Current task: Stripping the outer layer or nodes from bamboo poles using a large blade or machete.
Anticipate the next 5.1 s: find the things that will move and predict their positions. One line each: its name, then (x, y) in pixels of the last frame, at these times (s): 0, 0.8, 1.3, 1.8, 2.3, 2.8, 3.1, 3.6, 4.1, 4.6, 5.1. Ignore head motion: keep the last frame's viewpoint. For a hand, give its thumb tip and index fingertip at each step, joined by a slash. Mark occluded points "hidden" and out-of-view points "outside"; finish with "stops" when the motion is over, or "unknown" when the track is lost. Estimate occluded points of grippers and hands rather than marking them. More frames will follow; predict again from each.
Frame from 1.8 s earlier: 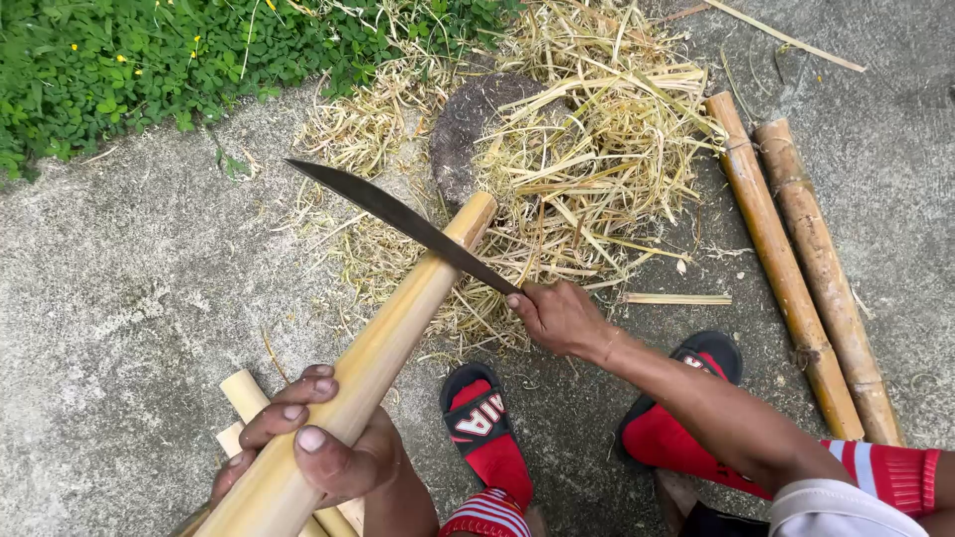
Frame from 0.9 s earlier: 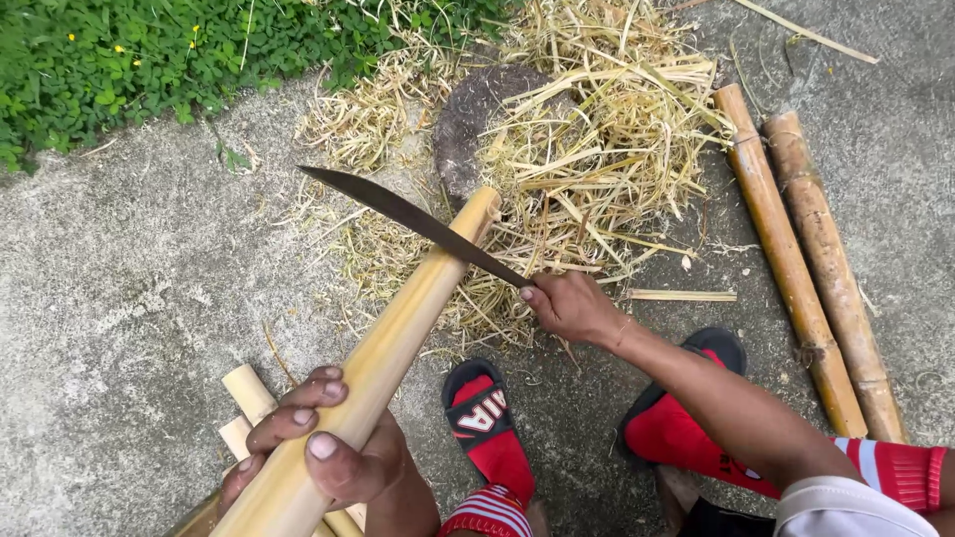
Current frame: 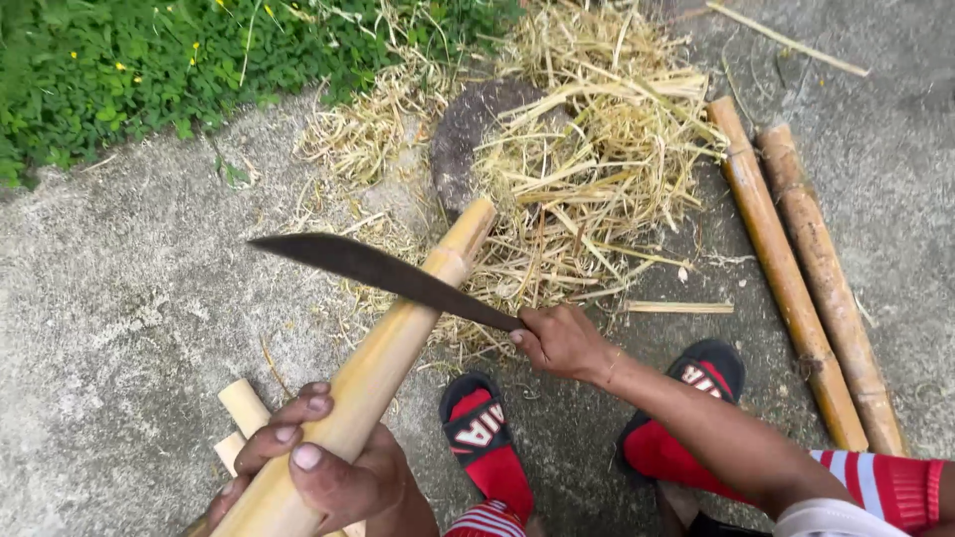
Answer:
machete: (440, 295) (498, 228) (508, 223) (453, 265) (452, 259) (473, 242) (473, 239) (500, 225) (438, 268) (486, 224) (459, 255)
long pale stripped bamboo pole: (358, 395) (357, 404) (355, 400) (345, 397) (349, 404) (350, 404) (345, 405) (338, 404) (335, 394) (339, 400) (345, 404)
left hand: (294, 445)/(234, 484) (299, 448)/(239, 491) (297, 449)/(221, 488) (292, 424)/(222, 469) (299, 433)/(225, 487) (293, 440)/(215, 492) (291, 437)/(207, 493) (276, 436)/(212, 484) (279, 426)/(208, 476) (281, 425)/(200, 481) (290, 436)/(217, 485)
right hand: (516, 329)/(531, 332) (532, 263)/(549, 298) (542, 257)/(555, 291) (512, 304)/(529, 325) (512, 296)/(530, 314) (518, 281)/(534, 311) (521, 278)/(533, 306) (529, 262)/(540, 297) (501, 306)/(519, 320) (523, 260)/(539, 295) (508, 294)/(519, 318)

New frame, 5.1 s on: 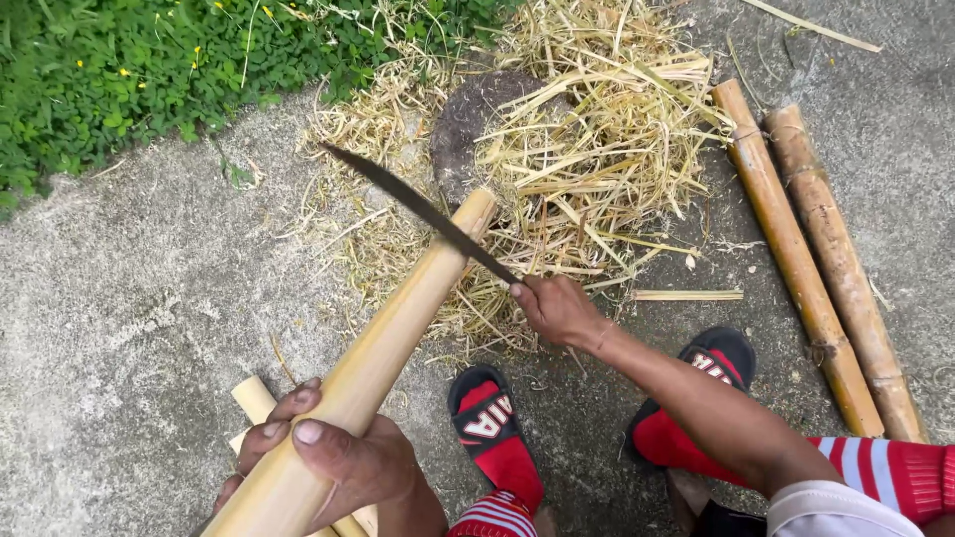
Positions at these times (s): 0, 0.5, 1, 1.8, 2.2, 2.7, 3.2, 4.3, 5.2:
machete: (467, 245) (468, 232) (448, 264) (448, 259) (458, 237) (512, 208) (601, 186) (441, 210) (459, 205)
long pale stripped bamboo pole: (351, 392) (340, 389) (343, 388) (341, 388) (340, 387) (320, 382) (155, 261) (353, 318) (338, 320)
left hand: (298, 424)/(231, 469) (283, 423)/(212, 470) (298, 413)/(224, 470) (285, 423)/(213, 477) (296, 408)/(204, 477) (292, 386)/(211, 429) (222, 237)/(151, 220) (369, 297)/(288, 313) (356, 294)/(269, 312)
right hand: (516, 283)/(528, 307) (513, 269)/(527, 295) (510, 303)/(528, 320) (504, 288)/(519, 302) (505, 276)/(520, 301) (539, 236)/(544, 270) (591, 223)/(583, 232) (499, 246)/(504, 253) (505, 244)/(507, 251)

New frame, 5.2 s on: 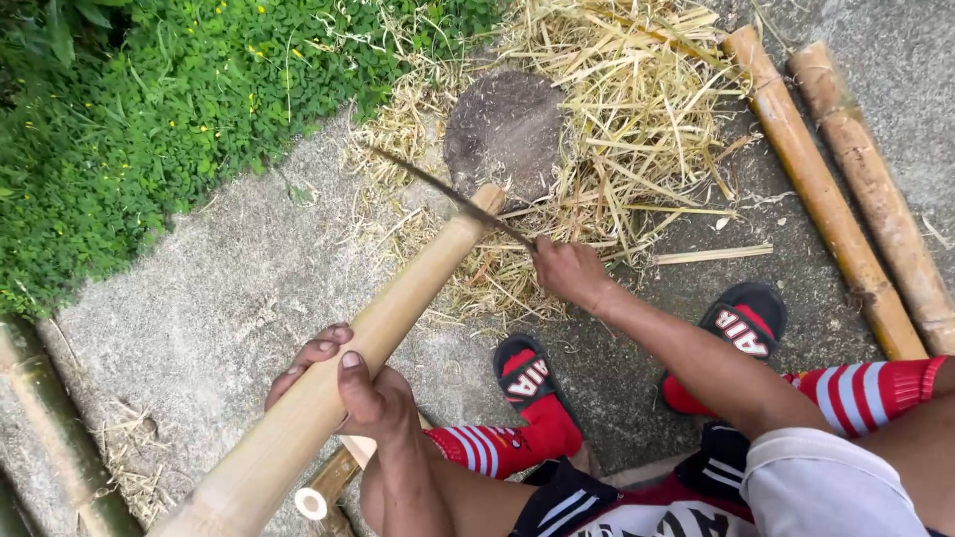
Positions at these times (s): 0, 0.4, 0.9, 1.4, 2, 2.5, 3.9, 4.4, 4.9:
machete: (492, 222) (514, 212) (521, 216) (496, 223) (475, 238) (483, 249) (515, 236) (509, 234) (494, 238)
long pale stripped bamboo pole: (331, 379) (322, 392) (316, 400) (314, 407) (293, 406) (292, 410) (341, 413) (332, 404) (323, 406)
left hand: (342, 358)/(283, 378) (347, 358)/(286, 375) (347, 356)/(290, 375) (358, 342)/(304, 363) (343, 342)/(287, 364) (335, 346)/(282, 372) (377, 381)/(330, 376) (367, 375)/(320, 371) (370, 364)/(323, 358)
right hand: (540, 254)/(545, 259) (547, 244)/(552, 251) (548, 239)/(554, 246) (533, 261)/(535, 269) (519, 270)/(522, 268) (523, 287)/(526, 290) (568, 277)/(566, 273) (568, 273)/(564, 273) (555, 273)/(548, 268)

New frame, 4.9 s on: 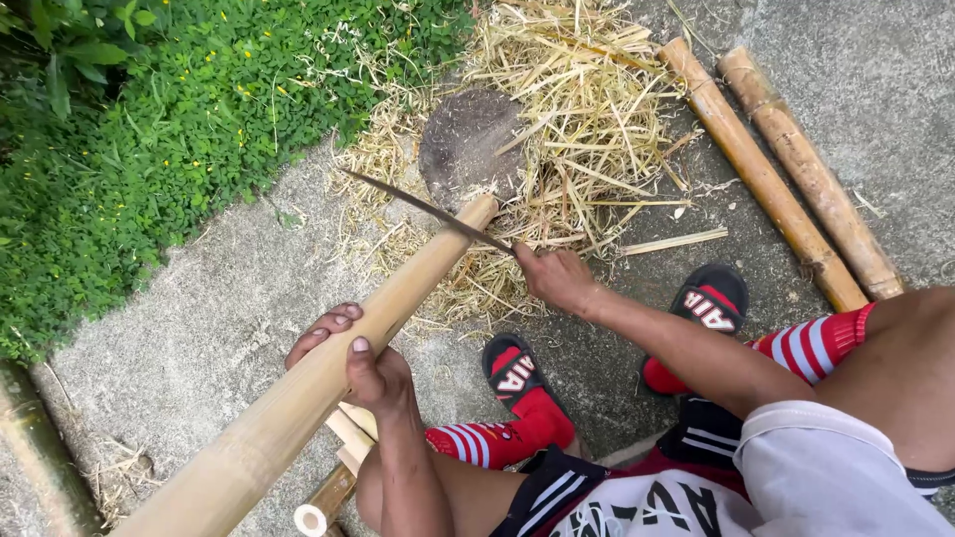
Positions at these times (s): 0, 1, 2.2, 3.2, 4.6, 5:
machete: (475, 234) (511, 216) (513, 205) (509, 213) (506, 228) (460, 238)
long pale stripped bamboo pole: (313, 380) (309, 375) (303, 384) (291, 376) (294, 393) (292, 388)
left hand: (356, 340)/(312, 338) (350, 334)/(307, 334) (350, 337)/(308, 338) (332, 336)/(293, 339) (330, 337)/(295, 347) (328, 334)/(290, 347)
right hand: (534, 263)/(527, 259) (552, 248)/(551, 248) (554, 244)/(551, 243) (547, 248)/(542, 245) (535, 266)/(538, 281) (516, 272)/(511, 268)

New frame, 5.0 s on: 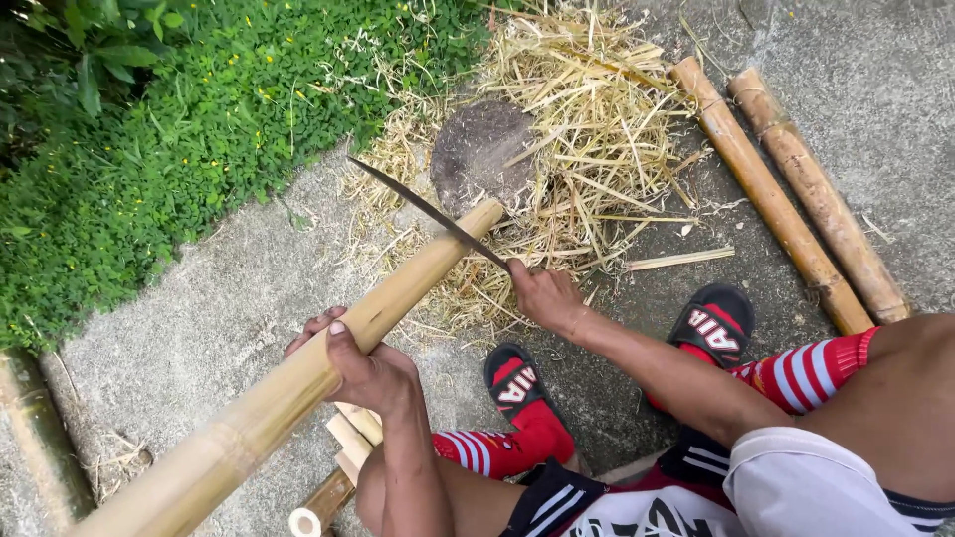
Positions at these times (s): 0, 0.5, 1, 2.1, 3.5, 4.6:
machete: (470, 242) (475, 241) (493, 239) (517, 241) (518, 231) (550, 237)
long pale stripped bamboo pole: (303, 379) (308, 375) (309, 374) (307, 379) (300, 384) (334, 397)
left hand: (339, 328)/(302, 339) (345, 326)/(308, 338) (339, 330)/(306, 340) (339, 335)/(304, 348) (334, 330)/(308, 346) (395, 306)/(367, 306)
right hand: (524, 277)/(519, 272) (533, 272)/(527, 269) (539, 266)/(538, 266) (543, 266)/(541, 272) (538, 261)/(537, 262) (566, 261)/(562, 259)

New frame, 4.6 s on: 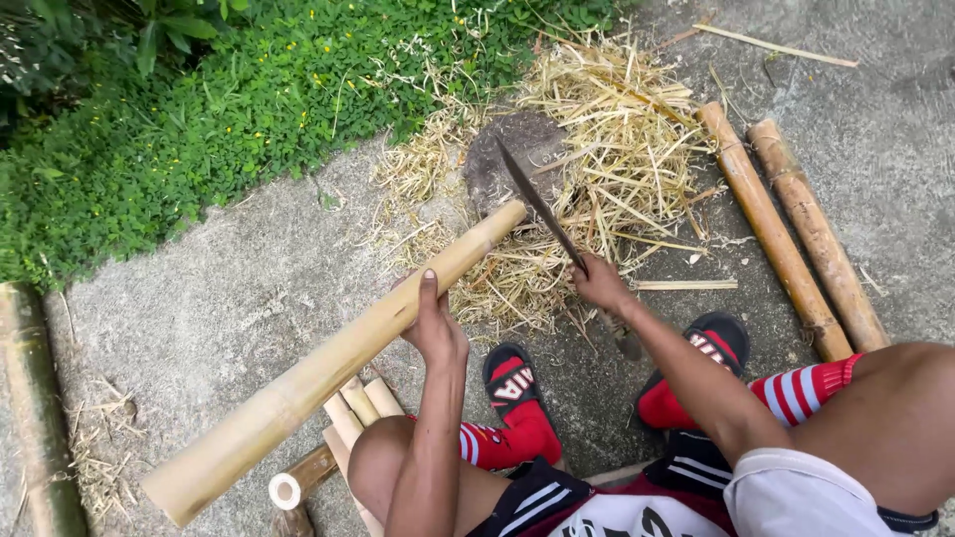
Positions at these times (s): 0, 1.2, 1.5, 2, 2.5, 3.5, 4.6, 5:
machete: (566, 246) (592, 211) (586, 140) (660, 115) (621, 118) (614, 155) (589, 164) (591, 150)
long pale stripped bamboo pole: (346, 354) (402, 274) (390, 305) (376, 307) (357, 329) (536, 365) (580, 361) (567, 362)
left hand: (420, 276)/(391, 273) (345, 288)/(369, 280) (345, 291)/(372, 284) (338, 303)/(355, 293) (347, 315)/(354, 298) (509, 468)/(530, 424) (467, 84)/(480, 88) (576, 236)/(540, 169)
right hand: (578, 270)/(574, 269) (582, 274)/(606, 199) (578, 229)/(568, 207) (618, 197)/(625, 144) (576, 209)/(591, 182) (609, 167)/(593, 184) (615, 186)/(603, 211) (603, 182)/(591, 192)

